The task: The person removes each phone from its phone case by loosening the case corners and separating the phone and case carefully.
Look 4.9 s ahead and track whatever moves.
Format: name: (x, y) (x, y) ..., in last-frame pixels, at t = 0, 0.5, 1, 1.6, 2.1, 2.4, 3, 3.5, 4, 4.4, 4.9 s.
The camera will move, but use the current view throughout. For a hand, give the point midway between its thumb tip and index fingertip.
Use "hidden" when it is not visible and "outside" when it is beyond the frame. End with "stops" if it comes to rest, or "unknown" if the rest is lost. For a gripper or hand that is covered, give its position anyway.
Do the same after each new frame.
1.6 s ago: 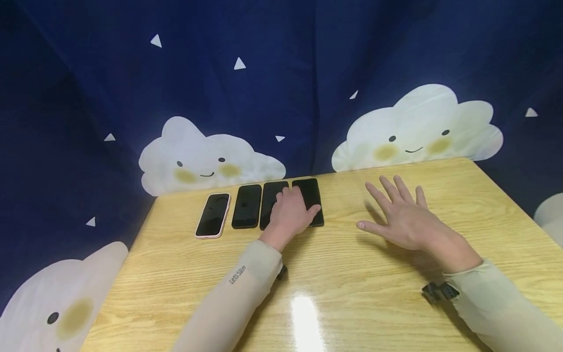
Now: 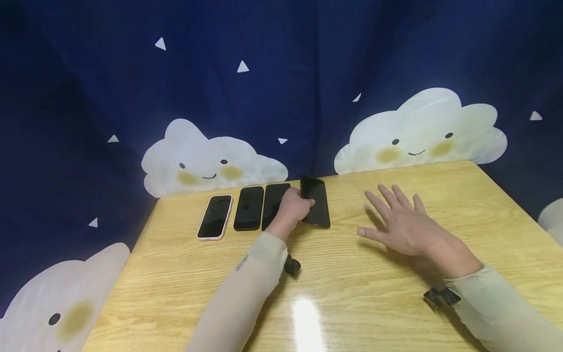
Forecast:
silver-edged smartphone: (316, 201) (309, 197) (306, 203) (310, 218) (315, 222) (316, 223) (319, 225) (319, 224) (319, 225) (319, 225) (315, 222)
black phone case with camera cutouts: (316, 202) (309, 198) (306, 204) (310, 219) (315, 223) (316, 224) (319, 226) (319, 225) (319, 226) (319, 226) (315, 223)
left hand: (312, 199) (304, 193) (301, 198) (304, 213) (309, 218) (309, 219) (311, 220) (311, 220) (311, 221) (311, 221) (308, 217)
right hand: (364, 210) (360, 203) (347, 190) (332, 190) (328, 193) (329, 194) (331, 196) (330, 195) (332, 196) (332, 196) (329, 191)

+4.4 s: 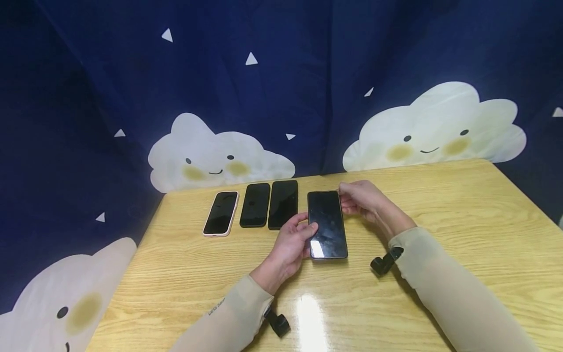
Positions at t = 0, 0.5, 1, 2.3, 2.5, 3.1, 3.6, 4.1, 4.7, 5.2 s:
silver-edged smartphone: (327, 224) (324, 220) (324, 220) (319, 215) stops
black phone case with camera cutouts: (327, 225) (324, 221) (324, 221) stops
left hand: (319, 219) (316, 215) stops
right hand: (340, 194) (337, 189) (337, 190) (342, 234) (343, 240) stops

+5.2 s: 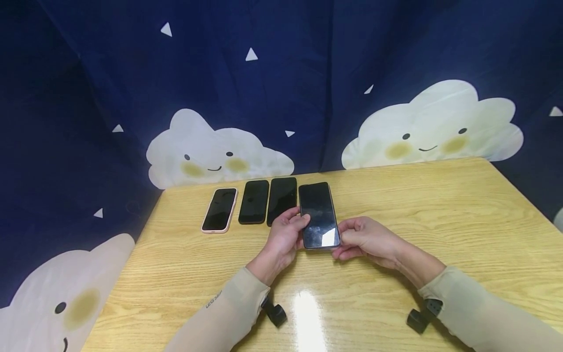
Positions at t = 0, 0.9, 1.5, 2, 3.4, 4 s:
right hand: (340, 240) (340, 240) (341, 237) (342, 221) (345, 217) (340, 214)

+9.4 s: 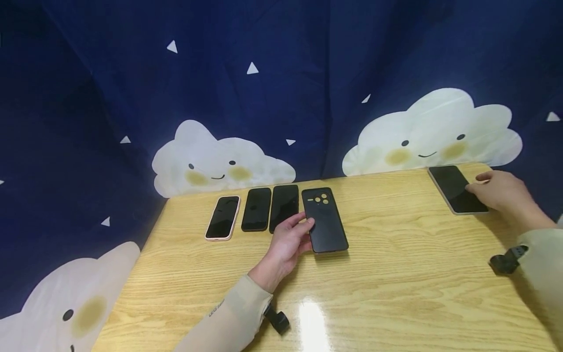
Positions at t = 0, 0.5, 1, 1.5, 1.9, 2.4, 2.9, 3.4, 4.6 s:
silver-edged smartphone: (457, 189) (480, 190) stops
black phone case with camera cutouts: (325, 220) (325, 215) (325, 205) (329, 205) (330, 208) (332, 206) stops
left hand: (314, 215) (314, 211) (314, 198) (318, 197) (319, 200) (322, 202) (324, 201) (326, 201) (293, 204)
right hand: (476, 182) (441, 181) (399, 208) (375, 231) (372, 235) stops

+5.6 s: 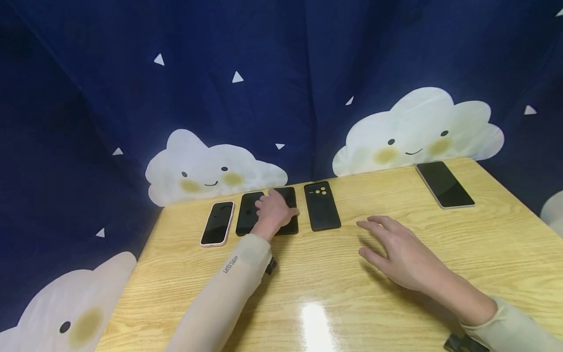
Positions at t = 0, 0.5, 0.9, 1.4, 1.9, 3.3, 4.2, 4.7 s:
black smartphone in a black case: (287, 207) (288, 208) (288, 208) (288, 206) (306, 212) (324, 225) stops
left hand: (288, 203) (284, 202) (281, 203) (283, 200) (298, 204) (315, 215) stops

